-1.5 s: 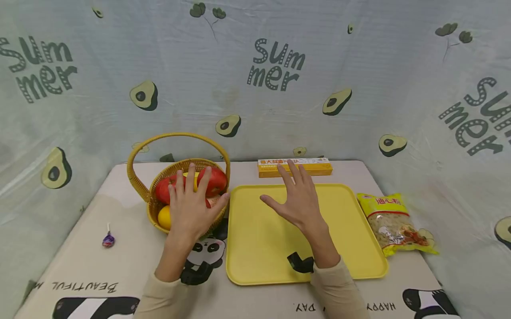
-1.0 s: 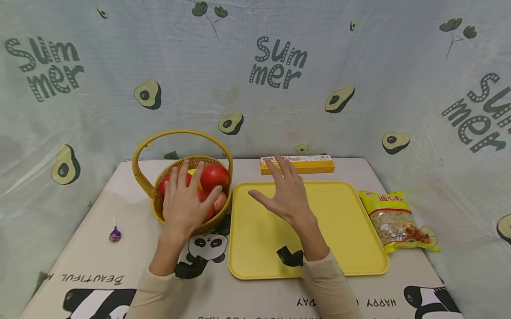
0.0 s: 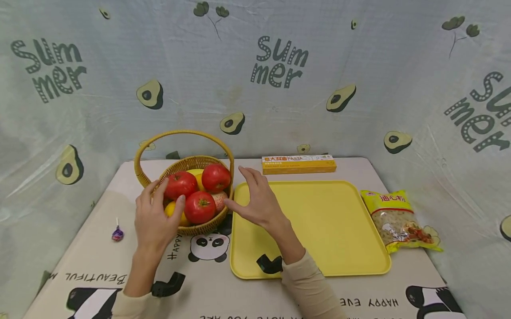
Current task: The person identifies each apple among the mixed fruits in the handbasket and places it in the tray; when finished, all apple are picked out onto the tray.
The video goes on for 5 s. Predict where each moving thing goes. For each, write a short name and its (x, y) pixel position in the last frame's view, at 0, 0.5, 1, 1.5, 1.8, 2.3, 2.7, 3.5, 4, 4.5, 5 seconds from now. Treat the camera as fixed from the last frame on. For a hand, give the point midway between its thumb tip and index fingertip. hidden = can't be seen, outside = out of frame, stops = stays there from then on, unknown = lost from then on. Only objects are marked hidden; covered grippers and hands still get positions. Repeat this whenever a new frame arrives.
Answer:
red apple with green stem: (200, 207) (200, 207) (200, 207) (200, 207) (198, 205) (197, 206) (199, 206) (206, 200) (214, 194) (229, 186) (242, 180)
left hand: (171, 189) (167, 205) (168, 214) (169, 219) stops
right hand: (229, 185) (215, 193) (204, 200) (198, 205) (194, 207) (193, 208) (194, 208) (201, 200) (208, 195) (223, 187) (236, 180)

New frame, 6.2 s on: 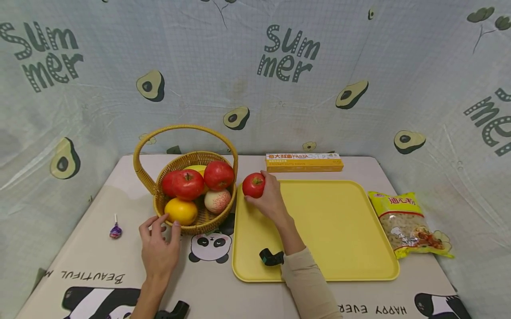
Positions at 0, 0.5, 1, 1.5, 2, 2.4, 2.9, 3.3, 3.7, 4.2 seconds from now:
right hand: (250, 184) (248, 188) (248, 188) (248, 187) (249, 183) (248, 179) (245, 178) (235, 181) (222, 184) (216, 183)

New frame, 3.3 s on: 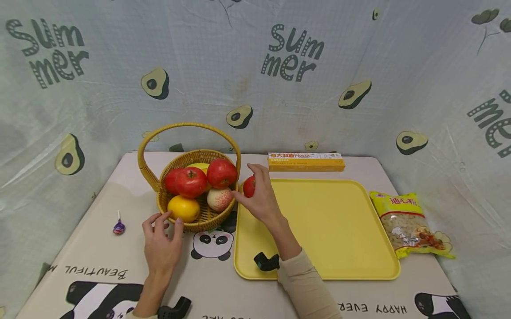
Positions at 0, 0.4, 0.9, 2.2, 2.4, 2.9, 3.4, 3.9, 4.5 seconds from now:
red apple: (222, 174) (222, 174) (222, 174) (220, 176) (220, 177) (224, 182) (229, 187) (237, 187) (250, 182)
right hand: (238, 179) (225, 182) (219, 181) (212, 176) (212, 177) (215, 182) (221, 187) (230, 184) (245, 177)

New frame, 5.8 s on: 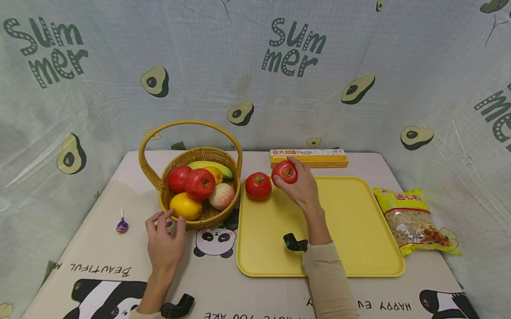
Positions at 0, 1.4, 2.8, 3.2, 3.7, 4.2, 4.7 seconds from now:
right hand: (278, 168) (282, 176) (284, 171) (284, 169) (279, 167) (272, 167) (258, 170)

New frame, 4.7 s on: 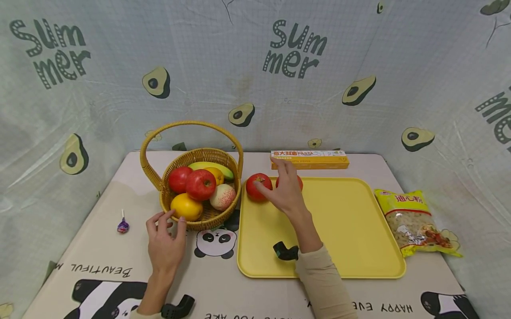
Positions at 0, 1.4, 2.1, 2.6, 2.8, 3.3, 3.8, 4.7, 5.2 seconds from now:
red apple: (201, 184) (201, 184) (201, 184) (201, 185) (201, 185) (201, 185) (201, 185) (208, 191) (216, 196)
right hand: (259, 171) (220, 181) (202, 183) (195, 185) (195, 185) (196, 184) (195, 185) (203, 190) (210, 194)

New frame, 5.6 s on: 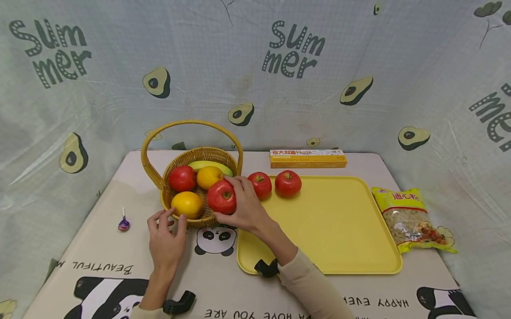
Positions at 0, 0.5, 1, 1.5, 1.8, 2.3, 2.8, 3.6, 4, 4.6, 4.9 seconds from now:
red apple: (223, 197) (233, 193) (246, 185) (258, 179) (266, 175) (284, 169) (300, 167) (316, 170) (320, 174) (321, 180) (320, 182)
right hand: (217, 196) (227, 192) (239, 184) (251, 177) (259, 173) (278, 167) (295, 165) (312, 167) (316, 171) (318, 177) (317, 179)

